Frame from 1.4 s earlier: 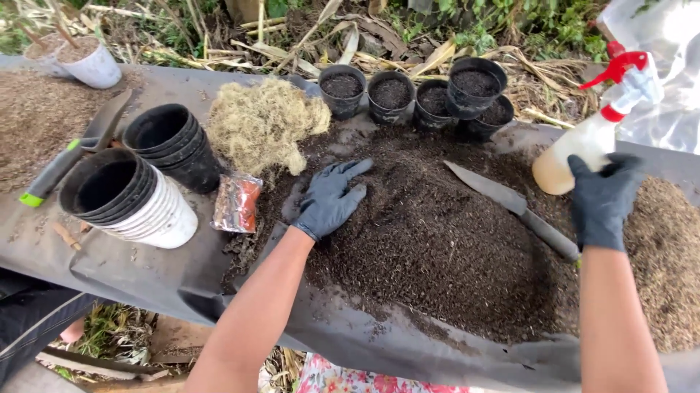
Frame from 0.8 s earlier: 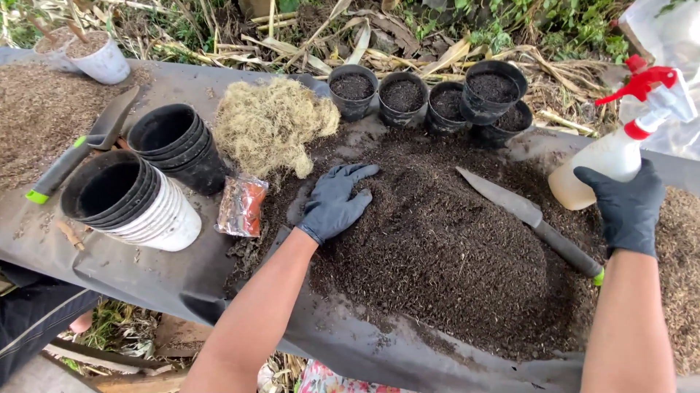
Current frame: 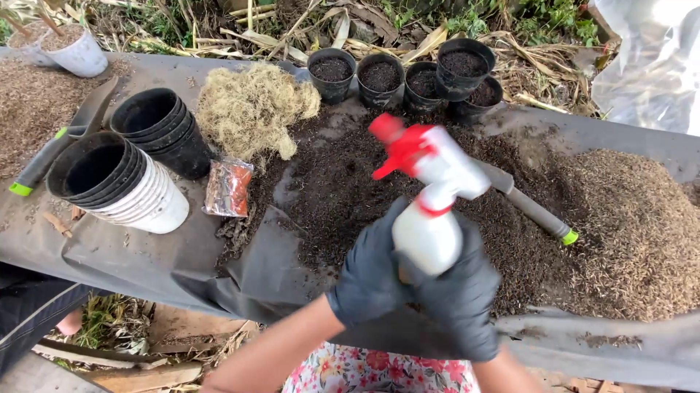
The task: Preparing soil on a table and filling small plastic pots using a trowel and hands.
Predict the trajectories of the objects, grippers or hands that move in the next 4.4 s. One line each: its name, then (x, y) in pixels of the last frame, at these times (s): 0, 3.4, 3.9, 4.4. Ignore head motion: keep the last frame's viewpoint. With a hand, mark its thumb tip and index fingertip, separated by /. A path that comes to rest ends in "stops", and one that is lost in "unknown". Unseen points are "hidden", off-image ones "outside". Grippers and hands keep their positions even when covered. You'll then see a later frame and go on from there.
right hand: (397, 256)/(453, 218) (333, 344)/(334, 304) (334, 341)/(333, 304) (524, 216)/(554, 199)

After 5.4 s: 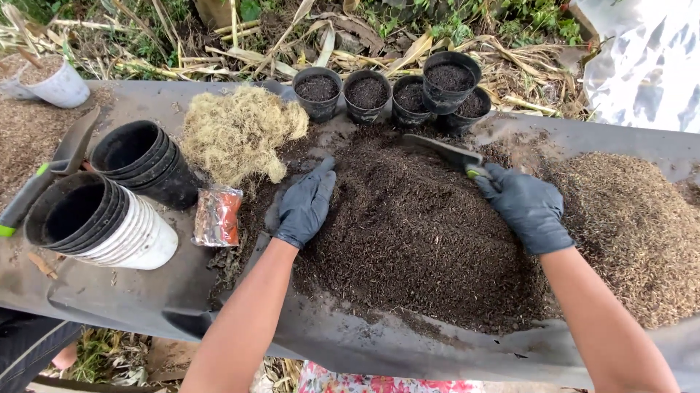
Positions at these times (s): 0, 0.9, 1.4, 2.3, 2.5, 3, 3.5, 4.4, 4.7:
metal trowel with grey and green handle: (470, 164) (419, 154) (468, 220) (446, 312) (447, 270) (424, 302) (453, 238) (510, 230) (564, 183)
pile of dark potting soil: (416, 229) (402, 234) (407, 239) (415, 222) (417, 222) (410, 219) (406, 232) (412, 225) (414, 223)
left hand: (332, 174)/(332, 156) (319, 177)/(317, 149) (364, 206)/(369, 177) (321, 177)/(336, 162) (330, 181)/(346, 163) (284, 168)/(322, 151) (310, 175)/(337, 161) (312, 172)/(330, 154) (330, 177)/(319, 154)
right hand: (479, 185)/(486, 168) (437, 168)/(438, 153) (482, 241)/(483, 219) (464, 328)/(486, 314) (460, 278)/(486, 273) (439, 311)/(441, 316) (465, 260)/(472, 240) (520, 234)/(520, 226) (560, 189)/(580, 191)

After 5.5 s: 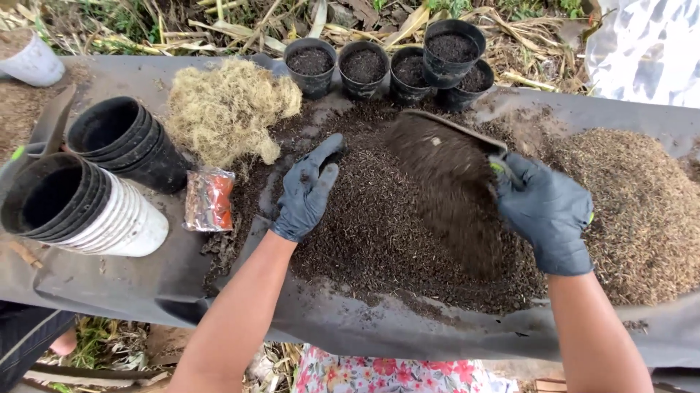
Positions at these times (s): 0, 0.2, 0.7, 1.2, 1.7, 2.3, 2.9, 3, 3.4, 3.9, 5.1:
metal trowel with grey and green handle: (494, 154) (495, 140) (495, 151) (501, 148) stops
left hand: (335, 165)/(318, 169) (312, 144)/(306, 116) (377, 147)/(370, 124) (358, 146)/(355, 119) (408, 213)/(390, 129) (399, 150)/(396, 110) (394, 224)/(376, 130) (397, 227)/(383, 132) (388, 173)/(380, 126) (345, 133)/(339, 114) (319, 130)/(333, 118)
right hand: (497, 167)/(506, 153) (496, 146)/(505, 146) (490, 160)/(499, 154) (503, 163)/(503, 138) (415, 219)/(420, 142) (421, 148)/(428, 126) (387, 225)/(418, 137) (383, 221)/(408, 142) (408, 160)/(413, 118) (383, 122)/(383, 120) (425, 151)/(404, 117)

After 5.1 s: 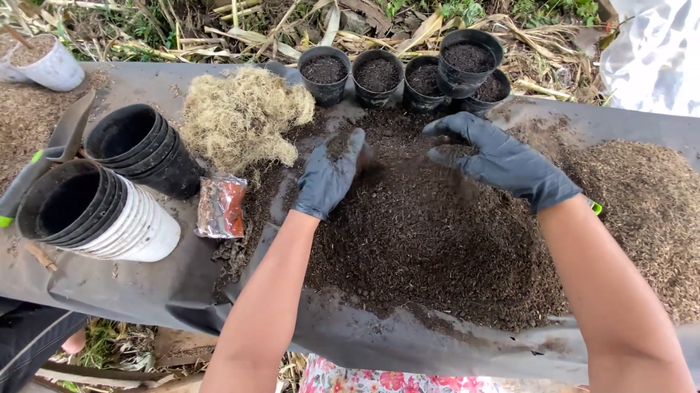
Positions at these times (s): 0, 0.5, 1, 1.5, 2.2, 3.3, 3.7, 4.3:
pile of dark potting soil: (421, 224) (421, 227) (405, 228) (432, 226) (420, 229) (413, 214) (418, 207) (414, 233)
left hand: (332, 141)/(346, 129) (360, 159)/(372, 151) (342, 133)/(327, 128) (351, 132)/(330, 119) (368, 144)/(378, 128) (345, 142)/(361, 152) (330, 139)/(344, 128) (354, 149)/(364, 136)
right hand: (442, 167)/(420, 131) (394, 162)/(401, 127) (363, 161)/(357, 152) (425, 137)/(421, 129) (403, 201)/(385, 168) (383, 231)/(364, 225) (313, 243)/(311, 218) (393, 216)/(390, 198)

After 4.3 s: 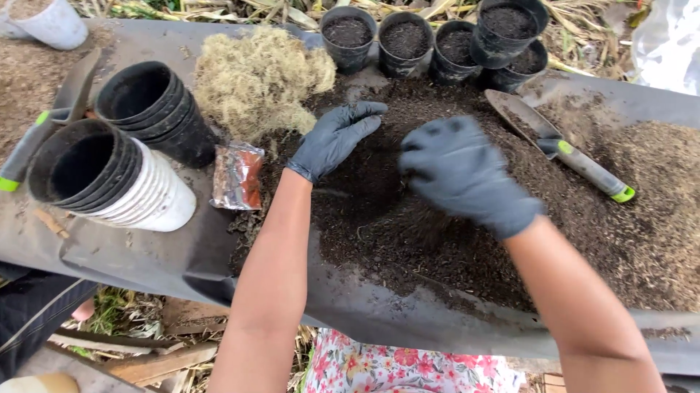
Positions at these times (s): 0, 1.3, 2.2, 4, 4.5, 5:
pile of dark potting soil: (437, 207) (452, 195) (444, 192) (445, 182) (446, 181) (450, 197)
left hand: (378, 117)/(387, 104) (422, 130)/(418, 100) (397, 120)/(383, 114) (372, 110)/(394, 114) (368, 91)/(396, 108) (371, 97)/(388, 106)
right hand: (416, 190)/(414, 171) (547, 134)/(554, 98) (503, 153)/(523, 133) (403, 241)/(373, 228) (382, 211)/(363, 198) (427, 147)/(420, 137)

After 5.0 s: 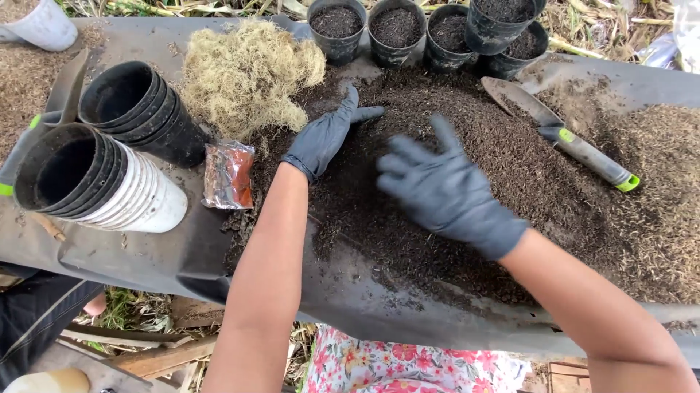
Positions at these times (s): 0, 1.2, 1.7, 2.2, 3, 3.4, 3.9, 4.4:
metal trowel with grey and green handle: (557, 132) (573, 127) (528, 131) (555, 130) (491, 94) (482, 106) (463, 85) (471, 109)
pile of dark potting soil: (443, 191) (438, 187) (433, 183) (438, 197) (428, 191) (431, 201) (428, 193) (429, 199)
left hand: (357, 90)/(378, 98) (359, 100)/(357, 89) (369, 103)/(374, 94) (416, 130)/(421, 79) (350, 87)/(345, 84) (327, 76)/(341, 81) (325, 76)/(328, 88) (349, 82)/(348, 101)
right hand: (418, 140)/(409, 131) (588, 137)/(609, 169) (529, 159)/(544, 133) (560, 133)/(592, 128) (530, 117)/(505, 93) (502, 108)/(497, 95) (485, 92)/(489, 96) (523, 109)/(498, 101)

